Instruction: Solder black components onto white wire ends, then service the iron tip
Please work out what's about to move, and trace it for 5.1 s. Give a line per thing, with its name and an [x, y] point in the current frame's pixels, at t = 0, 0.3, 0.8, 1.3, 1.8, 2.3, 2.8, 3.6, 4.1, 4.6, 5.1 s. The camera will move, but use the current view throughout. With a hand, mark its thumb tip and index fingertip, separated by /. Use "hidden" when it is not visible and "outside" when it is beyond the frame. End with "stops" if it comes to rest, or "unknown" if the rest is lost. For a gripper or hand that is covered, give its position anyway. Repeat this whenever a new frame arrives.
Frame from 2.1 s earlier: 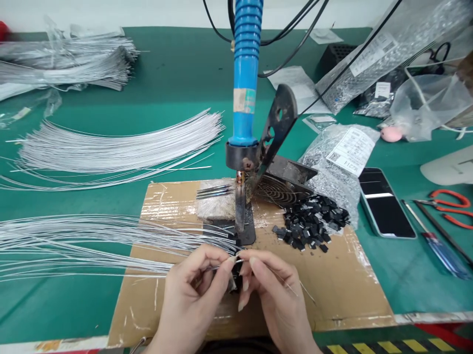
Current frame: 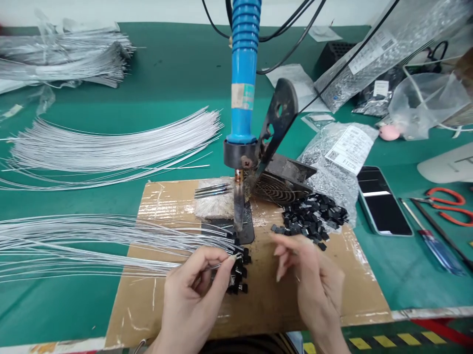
thin silver solder wire: [299, 262] [299, 268] [304, 266] [333, 255] [306, 263] [306, 277] [296, 288] [287, 274] [283, 277] [286, 270] [280, 283]
small set of white wires: [126, 260] [127, 260] [127, 260] [129, 259] [125, 260] [128, 260] [125, 261] [131, 257] [131, 258] [131, 255] [128, 249]
small black component: [278, 230] [280, 233] [283, 234] [280, 232] [278, 231] [266, 245] [265, 247] [244, 262] [243, 264] [243, 259] [237, 245]
left hand: [228, 259]/[228, 263] [228, 259]/[230, 262] [227, 262]/[229, 269] [226, 261]/[228, 268] [228, 260]/[227, 270] [227, 260]/[227, 267] [231, 261]/[229, 271] [240, 266]/[238, 276] [243, 267]/[239, 279] [238, 259]/[236, 272] [230, 246]/[231, 258]
right hand: [295, 239]/[266, 239] [275, 226]/[278, 231] [278, 230]/[276, 229] [355, 247]/[317, 259] [281, 233]/[277, 233] [273, 247]/[269, 252] [268, 248]/[265, 248] [251, 254]/[246, 257] [246, 258]/[240, 261] [279, 258]/[261, 235] [266, 256]/[267, 278]

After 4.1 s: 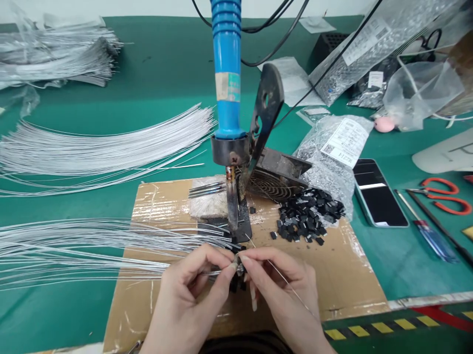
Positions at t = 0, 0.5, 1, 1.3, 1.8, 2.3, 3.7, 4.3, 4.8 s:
small set of white wires: [122, 263] [122, 260] [119, 253] [118, 250] [118, 247] [116, 246] [113, 248] stops
small black component: [239, 264] [240, 258] [233, 245] [233, 239] stops
left hand: [239, 266]/[235, 278] [235, 258]/[233, 272] [227, 246]/[228, 257] [224, 242]/[226, 251] [226, 236]/[228, 246] stops
right hand: [242, 257]/[237, 260] [276, 256]/[258, 233] [262, 254]/[265, 276] [255, 254]/[260, 276] [255, 252]/[260, 274] [256, 250]/[261, 273] [254, 249]/[259, 272] stops

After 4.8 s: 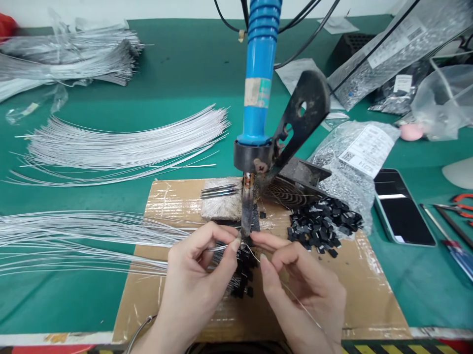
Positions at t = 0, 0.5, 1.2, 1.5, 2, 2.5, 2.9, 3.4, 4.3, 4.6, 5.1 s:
right hand: [263, 257]/[268, 282] [264, 257]/[266, 281] [263, 257]/[267, 280] [263, 256]/[267, 281] [262, 258]/[266, 280] [261, 259]/[266, 279] [260, 258]/[265, 278] [260, 258]/[264, 277] stops

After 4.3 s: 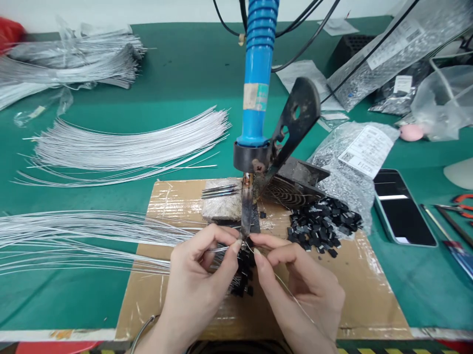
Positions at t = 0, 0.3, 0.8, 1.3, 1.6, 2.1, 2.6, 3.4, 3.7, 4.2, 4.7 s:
thin silver solder wire: [282, 283] [281, 282] [281, 282] [281, 283] [281, 283] [281, 281] [281, 280] [280, 280] [280, 280] [281, 280] [348, 254]
small set of white wires: [127, 243] [127, 243] [127, 243] [126, 243] [127, 244] [128, 243] [129, 243] [129, 243] [128, 244] [127, 245] [71, 249]
small black component: [244, 243] [244, 243] [245, 243] [244, 244] [243, 244] [244, 242] [244, 241] [244, 241] [243, 242] [244, 242] [207, 233]
left hand: [236, 243]/[239, 255] [237, 243]/[240, 255] [239, 243]/[242, 255] [238, 244]/[239, 255] [237, 244]/[239, 255] [240, 241]/[239, 251] [242, 240]/[238, 250] [242, 239]/[238, 249] [241, 240]/[238, 249] [241, 241]/[237, 252] [199, 240]/[208, 240]
right hand: [259, 257]/[264, 274] [258, 257]/[263, 274] [259, 256]/[262, 273] [258, 256]/[260, 271] [258, 256]/[260, 273] [258, 254]/[261, 271] [258, 252]/[262, 271] [257, 253]/[260, 270] [257, 253]/[261, 271] [257, 253]/[260, 272] [360, 244]/[336, 248]

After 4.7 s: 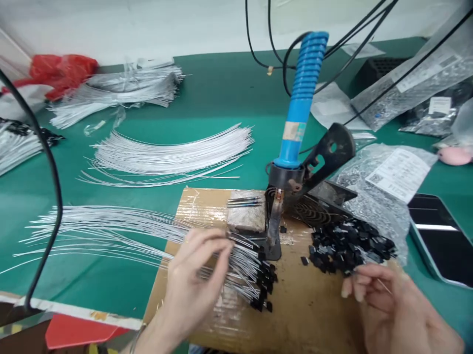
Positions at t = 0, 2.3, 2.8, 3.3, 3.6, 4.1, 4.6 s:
thin silver solder wire: [381, 281] [307, 315] [306, 312] [320, 289] [310, 298] [314, 304] [316, 304]
small set of white wires: hidden [158, 261] [154, 254] [168, 252] [172, 250] stops
right hand: [394, 271]/[365, 273] [271, 296]/[279, 316] [266, 297]/[267, 320] [327, 275]/[289, 282] [282, 275]/[270, 273] [276, 278]/[268, 279] [277, 283]/[269, 288]

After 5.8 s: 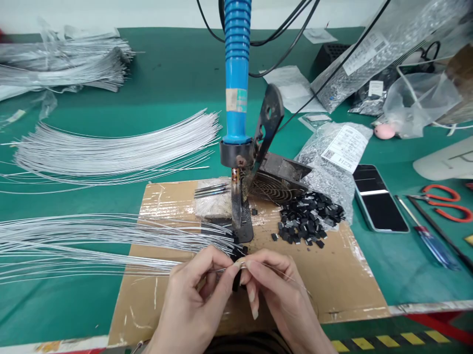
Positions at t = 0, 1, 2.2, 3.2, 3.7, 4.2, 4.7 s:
left hand: [236, 263]/[235, 282] [234, 261]/[236, 275] [232, 255]/[233, 267] [232, 262]/[237, 274] [233, 268]/[239, 280] [232, 264]/[238, 271] [232, 265]/[237, 271]
right hand: [250, 262]/[242, 271] [250, 257]/[241, 264] [250, 251]/[237, 251] [245, 262]/[240, 265] [247, 265]/[244, 274] [249, 259]/[241, 264] [249, 258]/[241, 264]

